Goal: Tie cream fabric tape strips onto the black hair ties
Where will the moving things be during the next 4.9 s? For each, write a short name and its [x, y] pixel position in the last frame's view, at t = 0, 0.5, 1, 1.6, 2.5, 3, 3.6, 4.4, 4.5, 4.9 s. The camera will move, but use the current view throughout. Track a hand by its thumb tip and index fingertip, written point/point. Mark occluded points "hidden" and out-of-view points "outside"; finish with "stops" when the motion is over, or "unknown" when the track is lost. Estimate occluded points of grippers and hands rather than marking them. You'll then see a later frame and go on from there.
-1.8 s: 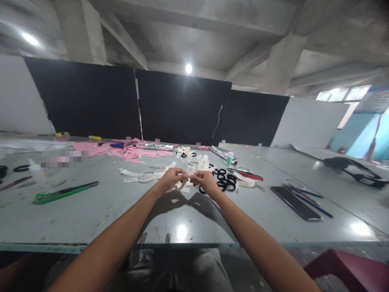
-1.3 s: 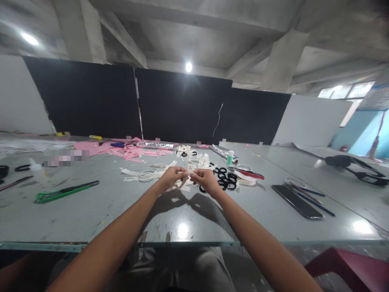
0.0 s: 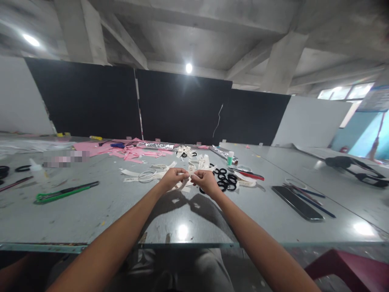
cream fabric tape strip: [187, 178] [190, 175] [191, 173] stops

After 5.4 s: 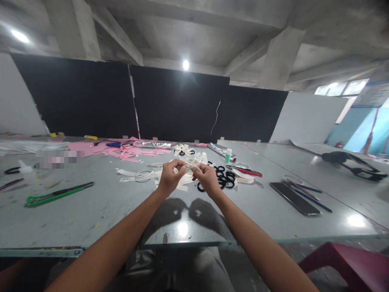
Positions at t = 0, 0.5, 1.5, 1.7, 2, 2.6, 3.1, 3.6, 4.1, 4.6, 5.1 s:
cream fabric tape strip: [189, 170] [187, 172] [182, 177] [183, 177] [183, 179] [183, 177] [181, 175] [184, 179] stops
black hair tie: [201, 187] [201, 187] [201, 187] [201, 187] [201, 186] [202, 186] [201, 175] [190, 181] [190, 180] [192, 183] [191, 186]
left hand: [185, 166]/[185, 169] [167, 158]/[169, 159] [184, 167]/[183, 174] [185, 169]/[183, 176] [187, 172]/[184, 179] [185, 168]/[180, 174] [182, 166]/[180, 171] [187, 171]/[185, 177] [189, 176]/[188, 177] [191, 180]/[187, 177] [191, 180]/[188, 180]
right hand: [193, 168]/[194, 175] [190, 170]/[192, 176] [188, 173]/[189, 178] [188, 173]/[190, 177] [187, 176]/[191, 182] [201, 182]/[202, 179] [204, 173]/[203, 174] [190, 176]/[189, 176] [190, 176]/[188, 176] [189, 174]/[191, 180] [190, 173]/[193, 178]

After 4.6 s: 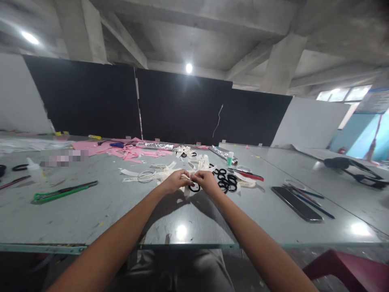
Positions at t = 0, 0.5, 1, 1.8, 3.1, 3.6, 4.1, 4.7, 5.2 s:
cream fabric tape strip: [188, 180] [188, 179] [188, 177] [191, 174] [184, 161] [190, 149] [188, 150] hidden hidden
black hair tie: [194, 185] [193, 188] [192, 182] [195, 174] [187, 166] [193, 153] hidden hidden hidden
left hand: [193, 182]/[189, 179] [193, 182]/[190, 182] [191, 174]/[189, 179] [189, 168]/[195, 175] [183, 168]/[181, 163] [184, 173]/[186, 170] [185, 176]/[187, 177] [185, 179]/[187, 180] [186, 164]/[184, 168]
right hand: [191, 176]/[193, 182] [192, 175]/[195, 180] [194, 172]/[195, 172] [190, 177]/[192, 168] [187, 162]/[188, 163] [193, 150]/[191, 148] [193, 148]/[192, 145] [189, 171]/[190, 172] [196, 157]/[197, 163]

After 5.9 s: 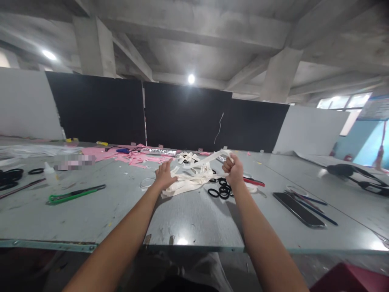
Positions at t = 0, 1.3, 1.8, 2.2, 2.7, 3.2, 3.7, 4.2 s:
printed cream fabric tape strip: [207, 159] [203, 164] [190, 172] [191, 173] [191, 171] [194, 166] [193, 174] [193, 174]
left hand: [176, 175]/[173, 161] [176, 164]/[176, 165] [191, 177]/[192, 177] [189, 174]/[190, 172] [184, 170]/[188, 174] [182, 167]/[184, 168] [190, 177]/[189, 172] [191, 175]/[193, 172]
right hand: [230, 154]/[231, 162] [232, 156]/[235, 165] [190, 172]/[186, 168] [194, 174]/[195, 174] [196, 173]/[196, 173] [204, 169]/[205, 169] [199, 175]/[201, 174] [200, 179]/[200, 177]

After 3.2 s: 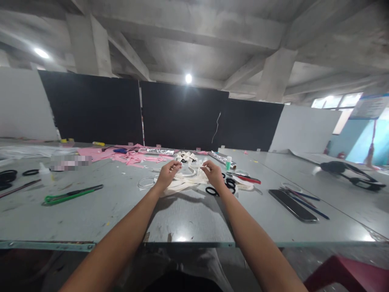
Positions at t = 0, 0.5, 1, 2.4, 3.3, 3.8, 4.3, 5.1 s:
printed cream fabric tape strip: [191, 165] [191, 172] [191, 172] [190, 171] [189, 169] [190, 171] [188, 171] [187, 173]
left hand: [179, 165]/[182, 166] [188, 175]/[187, 170] [189, 173]/[190, 170] [187, 171]/[187, 172] [185, 168]/[184, 170] [188, 171]/[188, 170] [186, 169]/[183, 175] [187, 171]/[185, 175]
right hand: [201, 167]/[203, 167] [197, 173]/[198, 172] [198, 177]/[198, 175] [196, 175]/[198, 176] [193, 174]/[197, 175] [192, 169]/[192, 179] [191, 171]/[193, 177] [190, 175]/[187, 174]

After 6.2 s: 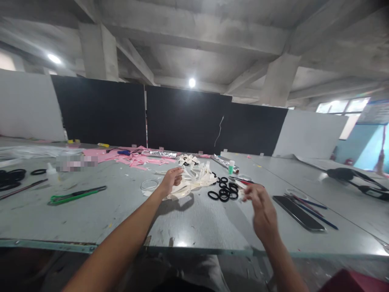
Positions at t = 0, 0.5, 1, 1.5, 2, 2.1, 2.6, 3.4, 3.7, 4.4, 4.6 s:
printed cream fabric tape strip: [184, 174] [185, 173] [186, 173] [180, 168] [182, 170] [183, 170] [188, 173] [172, 173] [181, 169] [184, 158] [185, 164]
left hand: [184, 171]/[178, 174] [184, 170]/[178, 173] [185, 170]/[179, 174] [179, 164]/[177, 167] [183, 173]/[183, 166] [183, 170]/[183, 167] [183, 170]/[180, 176] [179, 160]/[183, 161] [180, 155]/[183, 154] [193, 134]/[194, 129] [196, 129]/[199, 125]

